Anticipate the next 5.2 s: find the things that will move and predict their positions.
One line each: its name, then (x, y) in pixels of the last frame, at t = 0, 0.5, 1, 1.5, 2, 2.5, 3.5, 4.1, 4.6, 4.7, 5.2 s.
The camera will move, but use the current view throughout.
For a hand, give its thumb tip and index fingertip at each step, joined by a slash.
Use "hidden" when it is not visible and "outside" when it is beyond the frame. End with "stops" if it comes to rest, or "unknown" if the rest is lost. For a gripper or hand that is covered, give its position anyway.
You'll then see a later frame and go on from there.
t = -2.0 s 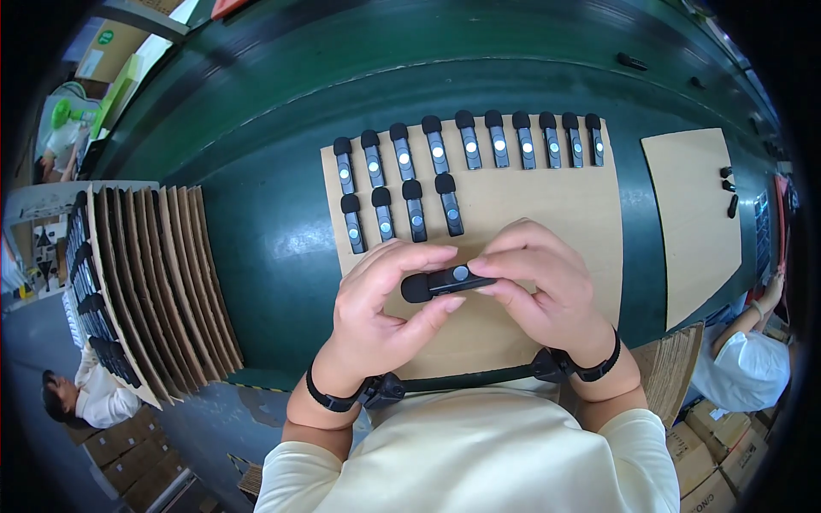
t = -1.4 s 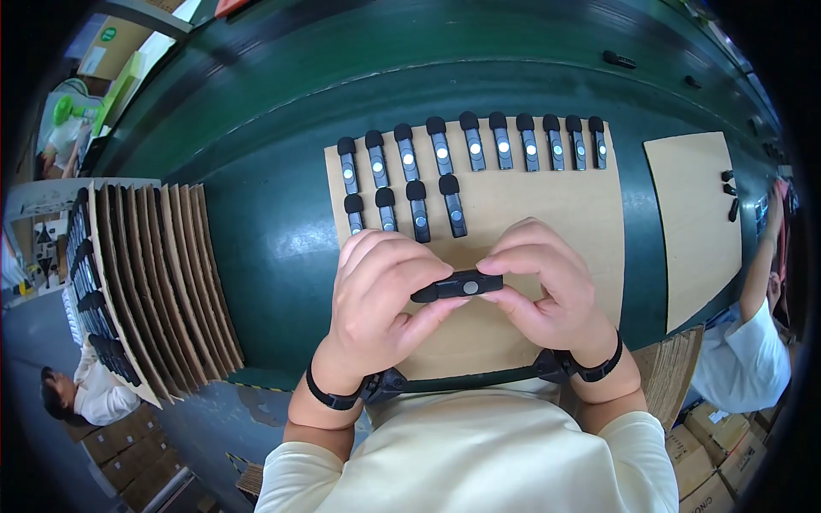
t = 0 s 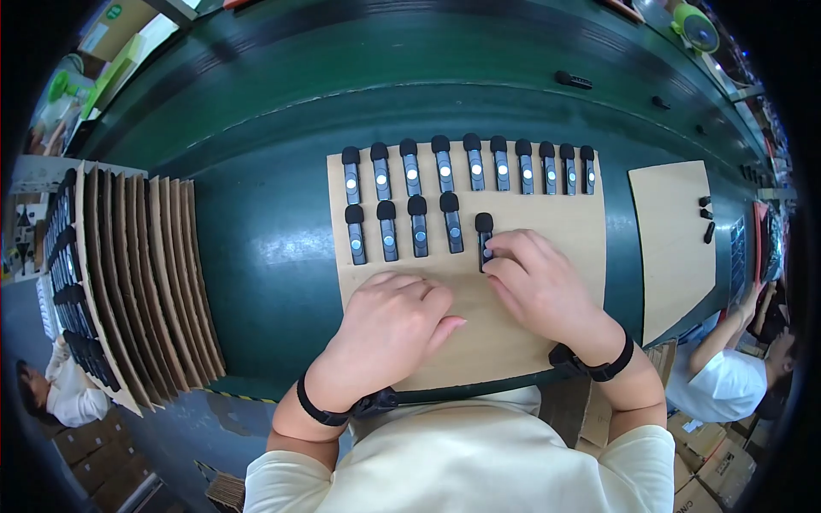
black clip-on microphone: (485, 241) (482, 218) stops
black clip-on microphone: (573, 81) (573, 81) (536, 72) (514, 68) (479, 304) (477, 293) (462, 310) (506, 276) (507, 237) (508, 233) (509, 219)
left hand: (456, 321)/(436, 310) (458, 322)/(435, 311) (451, 324)/(438, 305) (449, 323)/(438, 303) (449, 314)/(440, 267) (453, 316)/(441, 281) (454, 319)/(461, 293) (460, 312)/(464, 281) (458, 322)/(459, 300) stops
right hand: (503, 278)/(495, 266) (501, 257)/(494, 244) (551, 100)/(546, 80) (535, 82)/(529, 69) (481, 321)/(474, 285) (488, 311)/(490, 272) (483, 321)/(486, 298) (501, 290)/(505, 267) (517, 276)/(514, 265) (516, 271)/(513, 261) (528, 246)/(524, 231)

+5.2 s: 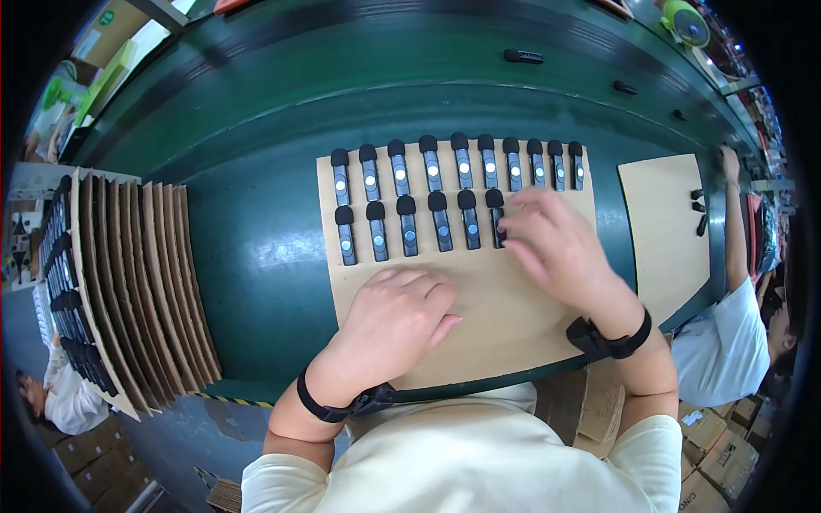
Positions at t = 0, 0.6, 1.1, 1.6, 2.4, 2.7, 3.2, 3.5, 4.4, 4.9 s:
black clip-on microphone: (523, 56) (504, 52) (485, 51) (470, 52) (459, 291) (465, 290) (467, 296) (468, 299) (480, 301) (533, 227)
left hand: (450, 319)/(448, 298) (451, 320)/(447, 303) (452, 317)/(447, 299) (453, 316)/(449, 299) (444, 304)/(444, 275) (449, 306)/(449, 277) (443, 308)/(455, 282) (445, 310)/(456, 285) (462, 311)/(468, 282) (460, 324)/(461, 299)
right hand: (518, 242)/(514, 227) (519, 53)/(514, 39) (504, 62)/(498, 48) (485, 57)/(482, 44) (473, 295)/(469, 269) (472, 301)/(469, 268) (471, 307)/(471, 277) (472, 309)/(472, 280) (476, 312)/(478, 289) (542, 255)/(540, 236)

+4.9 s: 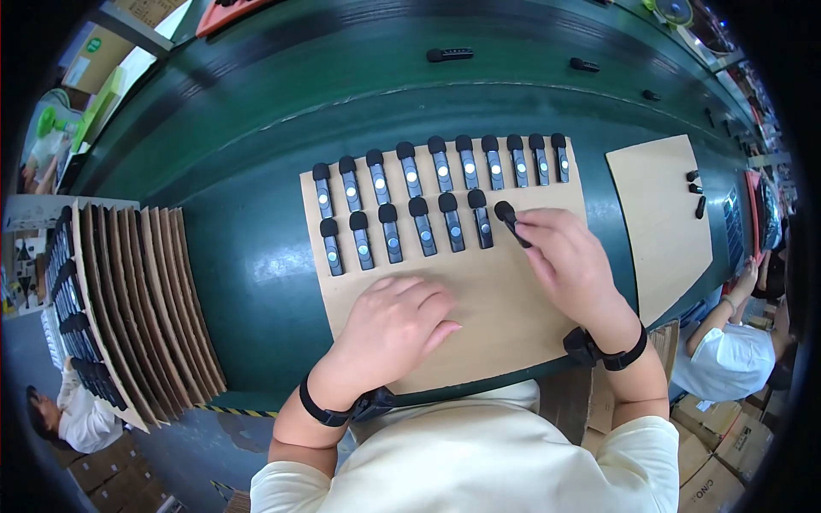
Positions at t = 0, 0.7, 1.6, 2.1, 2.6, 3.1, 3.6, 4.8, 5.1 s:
black clip-on microphone: (449, 54) (449, 54) (449, 54) (354, 70) (396, 176) (492, 298) (487, 315) (503, 297) (530, 267)
black clip-on microphone: (584, 64) (584, 64) (543, 56) (559, 51) (622, 235) (624, 284) (608, 299) (557, 291) (579, 242)
left hand: (450, 327)/(449, 302) (448, 327)/(447, 306) (321, 77)/(315, 71) (340, 80)/(334, 67) (363, 202)/(365, 157) (484, 314)/(479, 283) (480, 326)/(483, 296) (496, 308)/(511, 286) (523, 278)/(536, 258)
right hand: (529, 252)/(523, 233) (520, 248)/(512, 228) (551, 67)/(546, 50) (567, 70)/(564, 57) (570, 260)/(576, 220) (553, 305)/(565, 276) (548, 315)/(559, 290) (536, 297)/(535, 276) (568, 255)/(573, 234)

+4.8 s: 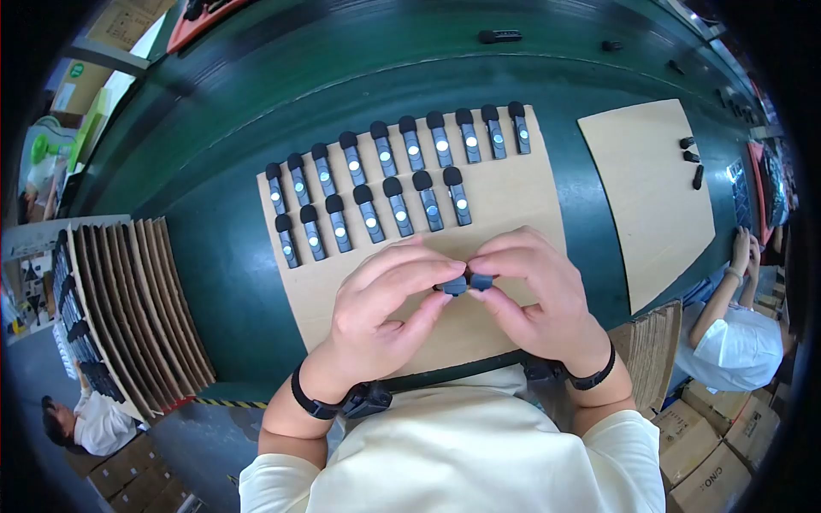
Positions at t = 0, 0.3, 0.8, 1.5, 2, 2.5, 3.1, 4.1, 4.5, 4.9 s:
black clip-on microphone: (452, 285) (488, 251) (489, 212) (481, 187) stops
black clip-on microphone: (480, 281) (525, 223) (515, 211) (509, 185) stops
black clip-on microphone: (500, 36) (500, 36) (500, 36) (500, 36) (500, 36) (390, 54) (436, 76) (505, 265) (504, 256) (513, 264)
black clip-on microphone: (612, 46) (612, 46) (612, 46) (612, 46) (612, 46) (546, 33) (649, 177) (583, 255) (581, 247) (553, 261)
left hand: (443, 297)/(452, 274) (478, 263)/(487, 241) (489, 267)/(500, 248) (485, 233)/(496, 214) (445, 132)/(440, 118) (367, 64)/(358, 53) (415, 98)/(415, 73) (464, 292)/(465, 260) (469, 287)/(473, 253) (486, 291)/(490, 261)
right hand: (492, 284)/(480, 262) (535, 236)/(533, 213) (532, 245)/(527, 233) (527, 221)/(520, 209) (582, 115)/(571, 89) (550, 42)/(544, 27) (594, 210)/(600, 177) (535, 282)/(543, 249) (545, 277)/(554, 243) (523, 284)/(525, 241)

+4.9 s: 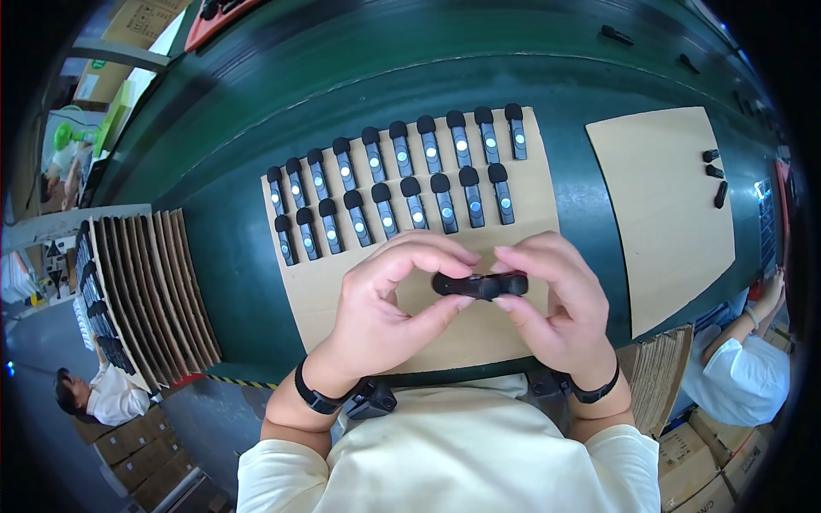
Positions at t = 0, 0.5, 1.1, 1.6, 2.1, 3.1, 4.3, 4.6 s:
black clip-on microphone: (458, 285) (474, 291) (478, 305) (476, 304) (474, 306) (282, 307) (270, 285) (270, 285)
black clip-on microphone: (504, 285) (500, 290) (531, 240) (531, 203) (530, 190) (521, 186) stops
left hand: (461, 301)/(462, 273) (468, 302)/(472, 269) (473, 313)/(481, 295) (476, 317)/(485, 302) (479, 318)/(490, 300) (318, 324)/(314, 323) (398, 384)/(417, 351) (400, 376)/(419, 345)
right hand: (501, 298)/(501, 255) (486, 302)/(495, 270) (532, 261)/(537, 235) (548, 238)/(543, 221) (549, 232)/(543, 205) (494, 307)/(479, 295) (551, 145)/(530, 116) (497, 45)/(480, 27)

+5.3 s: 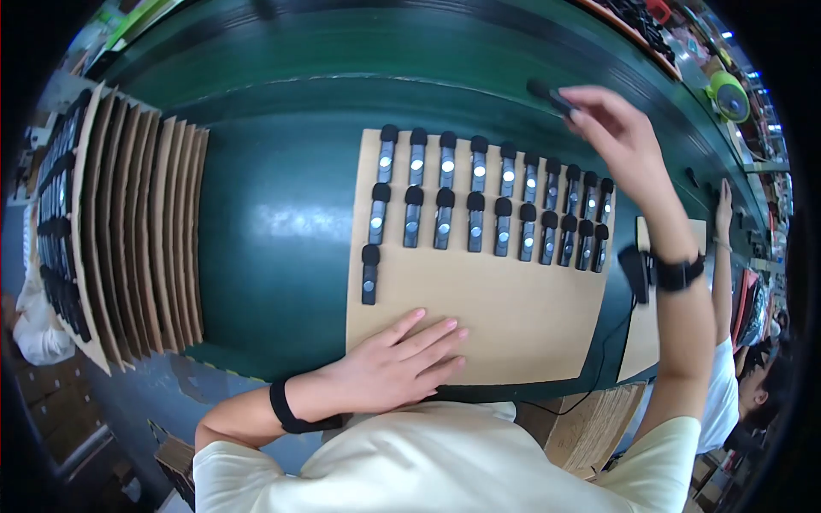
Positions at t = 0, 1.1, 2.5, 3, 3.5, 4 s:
black clip-on microphone: (554, 99) (457, 312) (445, 302) (409, 288) (410, 270) (408, 276)
left hand: (431, 390)/(458, 361) (445, 330)/(448, 296) (412, 291)/(405, 272) (370, 262)/(350, 261) (375, 266)/(350, 264) (380, 271)/(361, 270)
right hand: (572, 119)/(563, 97) (461, 332)/(473, 293) (453, 324)/(454, 309) (422, 322)/(406, 315) (417, 310)/(406, 296) (601, 197)/(607, 172)

